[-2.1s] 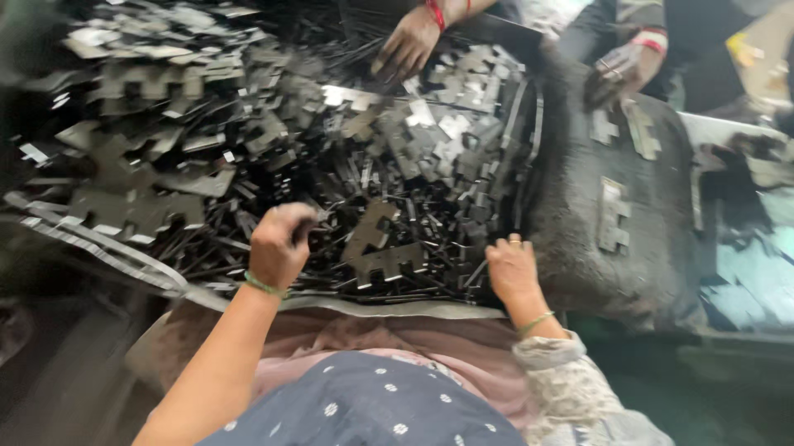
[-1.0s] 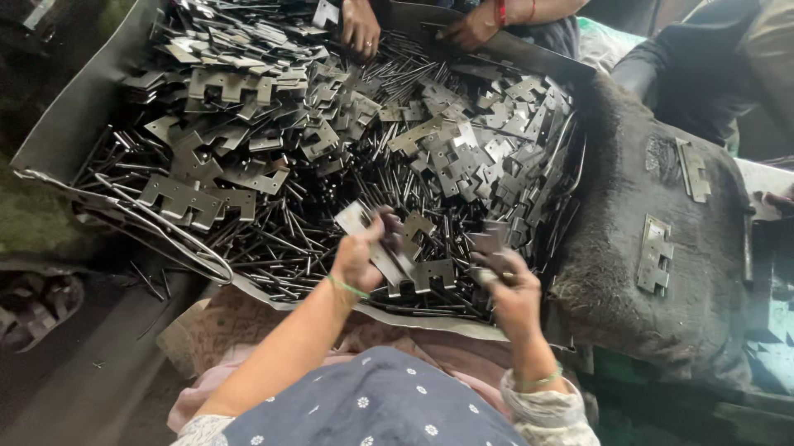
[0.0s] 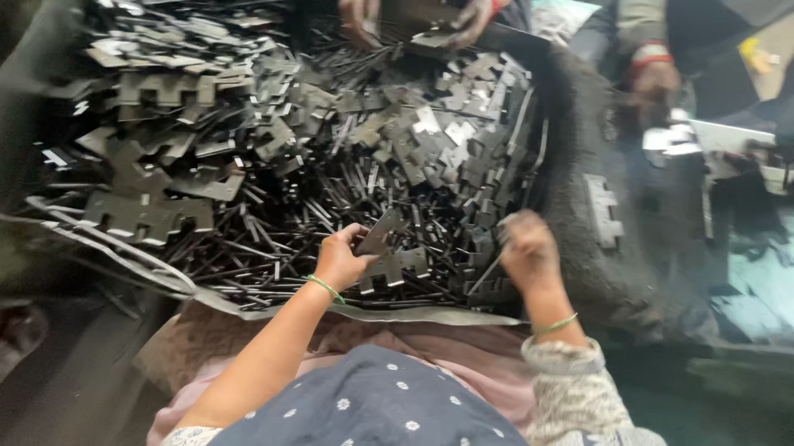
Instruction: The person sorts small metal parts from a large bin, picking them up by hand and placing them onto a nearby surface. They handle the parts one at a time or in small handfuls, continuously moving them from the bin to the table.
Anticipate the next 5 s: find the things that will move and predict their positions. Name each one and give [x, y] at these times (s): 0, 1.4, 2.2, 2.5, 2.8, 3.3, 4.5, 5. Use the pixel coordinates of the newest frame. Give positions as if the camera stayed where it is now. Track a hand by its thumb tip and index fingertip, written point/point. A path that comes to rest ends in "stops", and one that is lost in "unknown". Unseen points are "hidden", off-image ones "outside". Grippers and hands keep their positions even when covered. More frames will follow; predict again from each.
U-shaped metal tongs: [112, 245] [112, 245] [112, 245] [112, 245] [112, 245] [112, 245] [112, 245] [118, 269]
steel hinge leaf: [378, 235] [263, 229] [628, 215] [606, 227] [606, 227] [606, 227] hidden hidden
steel hinge leaf: hidden [479, 252] [632, 216] [617, 228] [617, 228] [617, 228] hidden hidden
steel hinge leaf: [397, 269] [397, 269] [397, 269] [393, 258] [306, 231] [378, 271] [662, 217] [632, 240]
steel hinge leaf: hidden hidden hidden hidden hidden [513, 270] [665, 217] [637, 239]
left hand: [372, 257]/[371, 236] [281, 209]/[287, 205] [379, 277]/[385, 258] [364, 271]/[367, 256] [323, 249]/[331, 213] [383, 285]/[387, 267] [177, 257]/[169, 266] [161, 271]/[158, 266]
right hand: [512, 244]/[513, 223] [472, 265]/[472, 239] [627, 235]/[647, 201] [510, 270]/[506, 253] [491, 297]/[479, 280] [531, 270]/[538, 241] [642, 243]/[668, 215] [526, 255]/[525, 229]

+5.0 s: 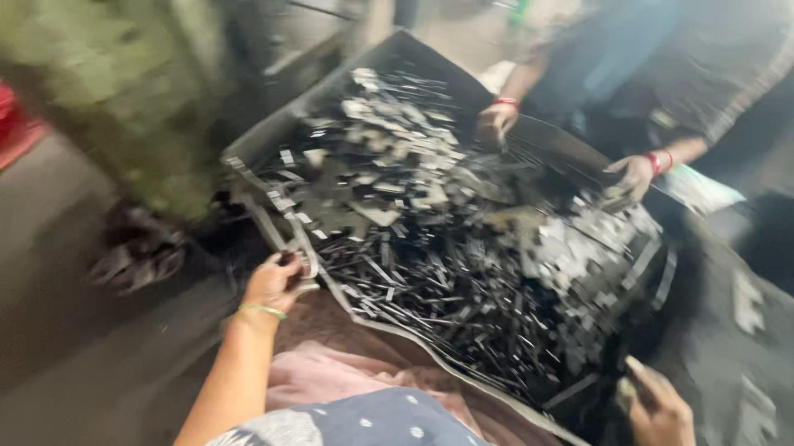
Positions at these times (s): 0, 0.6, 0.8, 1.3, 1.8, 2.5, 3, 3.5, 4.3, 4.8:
U-shaped metal tongs: [292, 242] [503, 252] [496, 239] [446, 136] [384, 179] [458, 179] [430, 138] [408, 240] [446, 165] [464, 245]
left hand: [301, 257]/[300, 251] [449, 360]/[460, 339] [386, 268]/[384, 246] [381, 249]/[350, 214] [381, 248]/[342, 206] [384, 260]/[355, 216] [386, 257]/[347, 208] [381, 259]/[343, 210] [379, 263]/[348, 213] [391, 289]/[365, 231]
right hand: [621, 382]/[627, 355] [466, 296]/[476, 266] [491, 281]/[489, 263] [444, 175]/[447, 175] [418, 236]/[415, 198] [463, 239]/[475, 224] [437, 181]/[450, 164] [446, 308]/[448, 256] [451, 208]/[472, 181] [476, 302]/[500, 268]

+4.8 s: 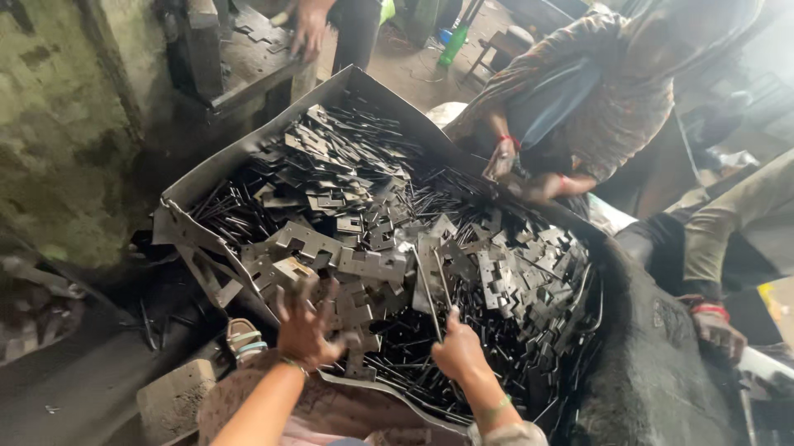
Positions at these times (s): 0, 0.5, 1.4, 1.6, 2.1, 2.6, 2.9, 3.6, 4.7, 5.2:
U-shaped metal tongs: [432, 287] [404, 309] [518, 269] [535, 265] [553, 353] [531, 408] [583, 394] [552, 393] [319, 235] [315, 230]
left hand: [361, 339]/[335, 281] [368, 358]/[362, 298] [372, 357]/[360, 306] [373, 359]/[362, 307] [367, 353]/[355, 302] [362, 346]/[352, 300] [358, 346]/[348, 302] [383, 347]/[378, 306] [422, 378]/[423, 345] [424, 364]/[430, 334]
right hand: [442, 343]/[461, 306] [434, 384]/[442, 332] [518, 322]/[531, 287] [542, 312]/[557, 282] [584, 422]/[583, 373] outside/[568, 437] outside/[613, 420] outside/[581, 431] [372, 301]/[377, 249] outside/[601, 422]

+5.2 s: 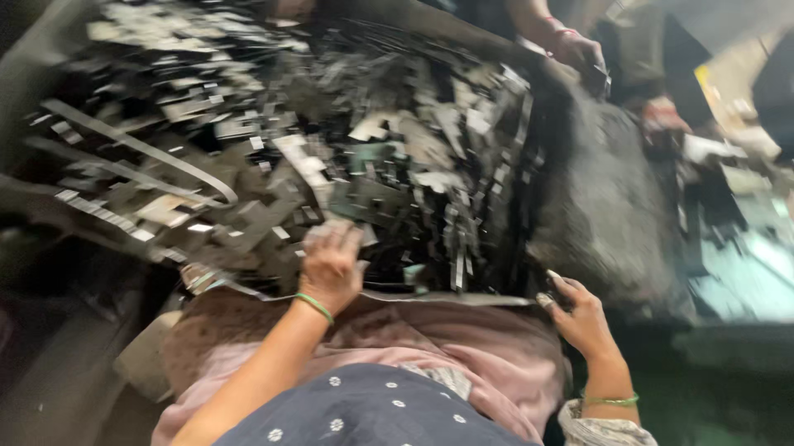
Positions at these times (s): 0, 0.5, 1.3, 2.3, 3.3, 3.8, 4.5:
steel hinge leaf: hidden hidden [316, 170] [335, 183] [449, 247] [590, 229] [617, 229]
steel hinge leaf: hidden hidden [492, 272] [507, 270] [459, 250] [598, 231] [625, 228]
left hand: [362, 266]/[359, 236] [332, 248]/[338, 227] [309, 194]/[314, 183] [379, 224]/[374, 193] [452, 254]/[436, 230] [375, 203]/[366, 191] [377, 229]/[384, 218]
right hand: [536, 293]/[544, 264] [460, 267]/[462, 245] [505, 283]/[506, 268] [512, 301]/[506, 266] [470, 279]/[469, 252] [559, 236]/[562, 225] [532, 258]/[533, 242]

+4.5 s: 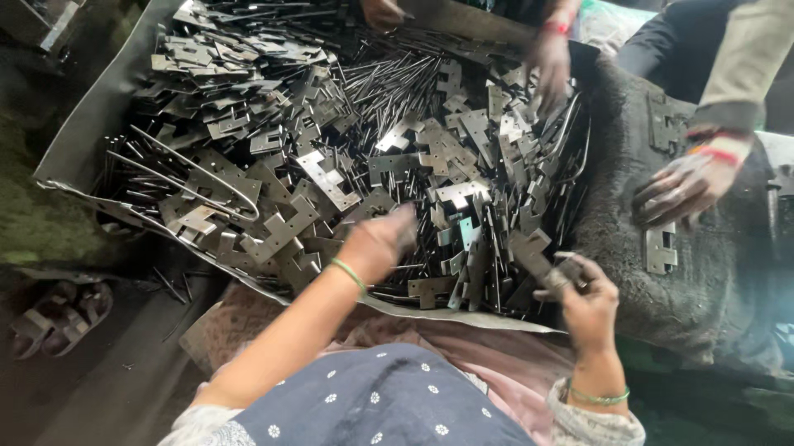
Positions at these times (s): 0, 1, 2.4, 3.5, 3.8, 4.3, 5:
steel hinge leaf: [399, 225] [450, 246] [679, 256] [679, 256] hidden hidden hidden
steel hinge leaf: [533, 258] [473, 253] [687, 255] [687, 255] hidden hidden hidden
steel hinge leaf: hidden hidden [360, 209] [330, 220] [373, 248] [556, 236] [637, 244]
steel hinge leaf: hidden hidden [527, 272] [523, 264] [496, 268] [559, 239] [648, 244]
left hand: [396, 233]/[403, 223] [458, 249]/[461, 244] [363, 237]/[374, 190] [325, 199]/[334, 199] [376, 222]/[391, 214] [411, 235]/[388, 206] [321, 211]/[332, 189]
right hand: [556, 271]/[559, 255] [477, 290]/[478, 254] [559, 268]/[538, 258] [521, 284]/[519, 265] [495, 291]/[503, 259] [573, 260]/[573, 243] [455, 282]/[456, 249]

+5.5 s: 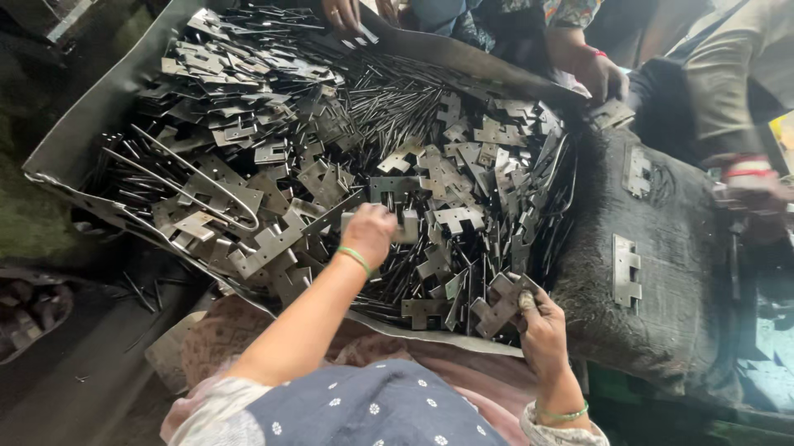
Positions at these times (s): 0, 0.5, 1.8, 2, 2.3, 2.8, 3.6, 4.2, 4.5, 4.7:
steel hinge leaf: [391, 225] [395, 242] [620, 277] [620, 277] [620, 277] [620, 277] [620, 277] hidden hidden hidden
steel hinge leaf: [502, 304] [510, 284] [631, 277] [631, 277] [631, 277] [631, 277] [631, 277] hidden hidden hidden
steel hinge leaf: hidden hidden [383, 216] [380, 230] [326, 188] [385, 247] [549, 282] [655, 252] [646, 273] [646, 273]
steel hinge leaf: hidden hidden [435, 285] [470, 299] [568, 263] [494, 259] [557, 283] [658, 253] [657, 273] [657, 273]
steel hinge leaf: [318, 186] [318, 186] [318, 186] [318, 186] [318, 186] [318, 186] [337, 180] [364, 229] [363, 187] [328, 171]
left hand: [384, 222]/[394, 215] [406, 225]/[415, 221] [377, 225]/[389, 209] [380, 226]/[383, 224] [344, 188]/[343, 188] [383, 223]/[395, 220] [367, 227]/[356, 205] [360, 239]/[368, 231] [350, 226]/[353, 179] [357, 203]/[357, 169]
right hand: [523, 296]/[512, 279] [511, 284]/[518, 256] [445, 293]/[440, 274] [477, 297]/[470, 284] [575, 293]/[578, 267] [495, 286]/[507, 249] [548, 311]/[556, 271] [643, 277]/[657, 249] [494, 246]/[501, 241] [484, 248]/[486, 240]

